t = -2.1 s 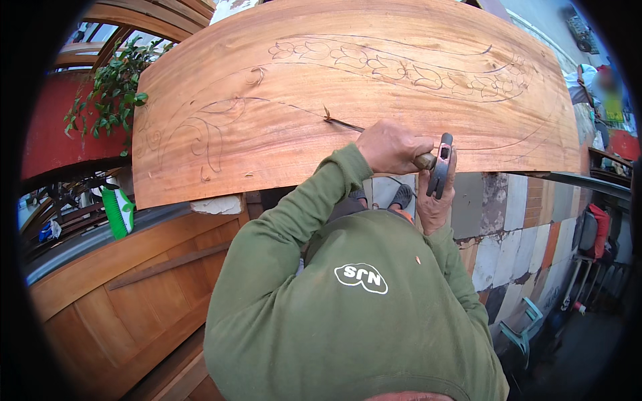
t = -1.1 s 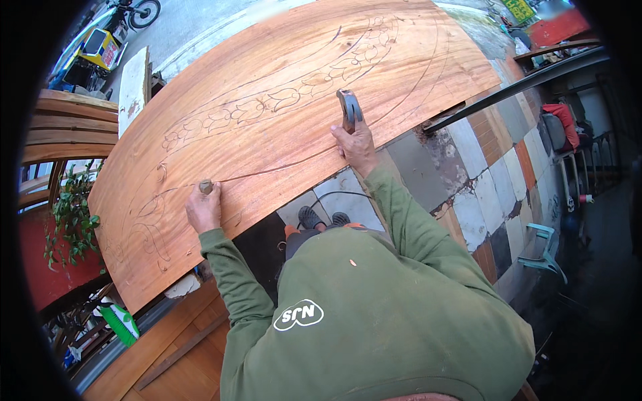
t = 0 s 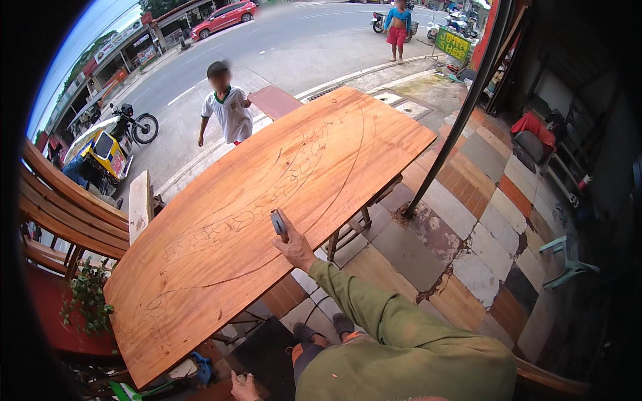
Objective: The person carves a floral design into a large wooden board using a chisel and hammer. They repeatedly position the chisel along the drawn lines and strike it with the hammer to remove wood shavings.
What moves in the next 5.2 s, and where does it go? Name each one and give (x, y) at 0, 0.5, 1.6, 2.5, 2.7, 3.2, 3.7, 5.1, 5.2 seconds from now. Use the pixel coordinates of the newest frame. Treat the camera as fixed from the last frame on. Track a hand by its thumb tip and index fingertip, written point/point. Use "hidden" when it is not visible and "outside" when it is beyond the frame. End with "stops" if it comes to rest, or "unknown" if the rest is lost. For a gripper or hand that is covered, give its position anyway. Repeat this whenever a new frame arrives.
wood-handled chisel: (242, 381) (200, 347) (184, 309) (214, 378) (209, 358) (220, 338) (222, 325) (233, 277) (232, 277)
claw hammer: (281, 228) (288, 223) (304, 218) (300, 219) (298, 219) (302, 220) (300, 238) (306, 259) (280, 271)
left hand: (250, 376)/(231, 372) (208, 341)/(186, 333) (186, 282)/(175, 272) (218, 369)/(210, 374) (215, 348)/(206, 350) (232, 318)/(221, 313) (236, 315)/(225, 312) (259, 267)/(246, 263) (258, 269)/(245, 265)
right hand: (272, 242)/(279, 209) (279, 239)/(284, 208) (291, 227)/(297, 214) (289, 232)/(293, 218) (288, 232)/(291, 213) (291, 230)/(295, 213) (288, 249)/(293, 229) (288, 270)/(305, 240) (275, 277)/(283, 250)

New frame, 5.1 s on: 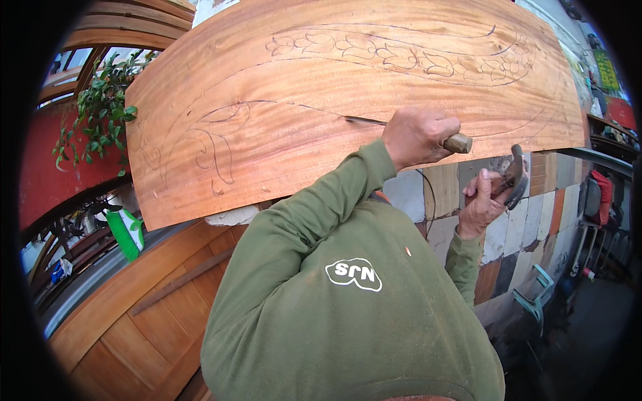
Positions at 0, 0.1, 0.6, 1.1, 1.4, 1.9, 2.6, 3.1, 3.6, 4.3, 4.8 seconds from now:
wood-handled chisel: (406, 131) (406, 130) (400, 131) (398, 129) (399, 129) (397, 130) (396, 127) (393, 127) (389, 127) (386, 126) (383, 126)
claw hammer: (509, 181) (469, 164) (478, 165) (496, 173) (459, 158) (465, 163) (531, 199) (461, 154) (454, 163) (533, 205) (445, 157)
left hand: (456, 146)/(447, 133) (454, 148)/(444, 134) (449, 149)/(440, 136) (445, 146)/(438, 134) (446, 147)/(437, 134) (444, 144)/(436, 133) (445, 142)/(435, 131) (441, 146)/(433, 135) (437, 142)/(430, 129) (432, 142)/(426, 130) (431, 145)/(424, 135)
right hand: (483, 173)/(514, 160) (460, 165)/(488, 148) (465, 165)/(495, 148) (486, 165)/(507, 154) (479, 169)/(493, 168) (458, 162)/(489, 148) (503, 165)/(520, 168) (469, 160)/(488, 156) (450, 158)/(478, 147) (502, 171)/(515, 170) (441, 155)/(470, 150)

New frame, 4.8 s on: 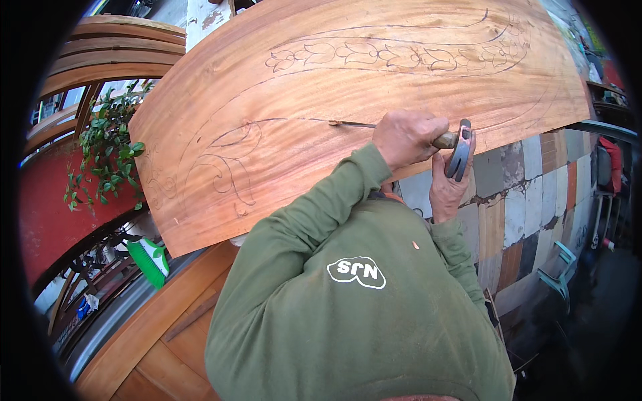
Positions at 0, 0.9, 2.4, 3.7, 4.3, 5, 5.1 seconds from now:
wood-handled chisel: (394, 131) (386, 131) (377, 127) (370, 121) (369, 120) (202, 107) (294, 102)
claw hammer: (458, 153) (454, 154) (546, 180) (529, 147) (509, 138) (479, 119) (478, 117)
left hand: (444, 144)/(436, 135) (435, 142)/(425, 133) (426, 136)/(418, 127) (420, 123)/(413, 116) (423, 121)/(413, 113) (264, 75)/(245, 81) (319, 98)/(299, 91)
right hand: (454, 152)/(482, 143) (437, 154)/(464, 136) (525, 161)/(540, 156) (511, 134)/(522, 133) (489, 121)/(512, 118) (453, 118)/(474, 108) (451, 117)/(473, 106)

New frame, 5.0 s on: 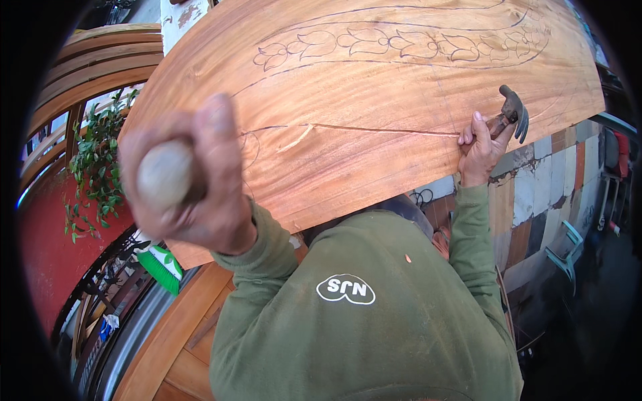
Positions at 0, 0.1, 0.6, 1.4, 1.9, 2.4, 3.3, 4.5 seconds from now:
wood-handled chisel: (169, 174) (293, 113) (275, 139) (271, 272) (308, 203) (291, 205) (369, 190) (386, 129)
claw hammer: (505, 118) (504, 117) (503, 114) (500, 112) (410, 167) (355, 188) (471, 191) (479, 157)
left hand: (246, 108)/(221, 117) (324, 105)/(298, 98) (287, 141)/(272, 138) (294, 256)/(281, 261) (329, 204)/(305, 158) (323, 204)/(309, 163) (419, 211)/(409, 178) (440, 150)/(431, 130)
right hand: (476, 115)/(499, 105) (475, 115)/(499, 103) (476, 107)/(494, 100) (477, 106)/(490, 98) (403, 175)/(422, 141) (364, 204)/(353, 169) (449, 197)/(479, 169) (460, 160)/(499, 135)

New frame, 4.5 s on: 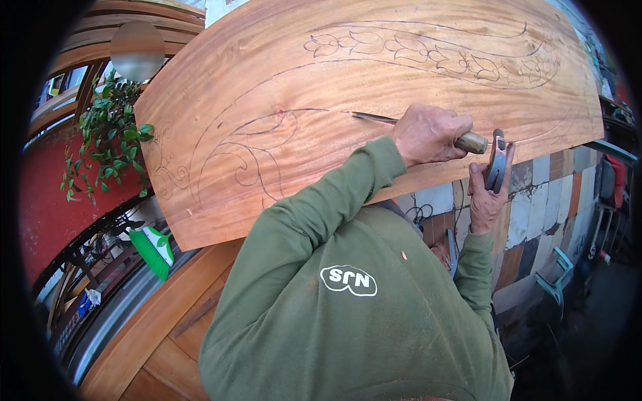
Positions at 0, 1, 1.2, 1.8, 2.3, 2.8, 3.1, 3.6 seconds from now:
wood-handled chisel: (419, 128) (414, 124) (415, 124) (411, 123) (411, 121) (411, 119) stops
claw hammer: (494, 164) (547, 178) (484, 156) (546, 166) (558, 180) (528, 169) (552, 165) (557, 173)
left hand: (464, 153)/(459, 134) (461, 141)/(453, 126) (461, 142)/(454, 128) (462, 138)/(452, 125) (460, 136)/(451, 124) (460, 130)/(450, 119) stops
right hand: (477, 166)/(511, 147) (536, 159)/(545, 160) (466, 155)/(485, 142) (525, 154)/(549, 146) (539, 155)/(554, 149) (499, 148)/(519, 141) (527, 150)/(546, 145) (538, 156)/(553, 153)

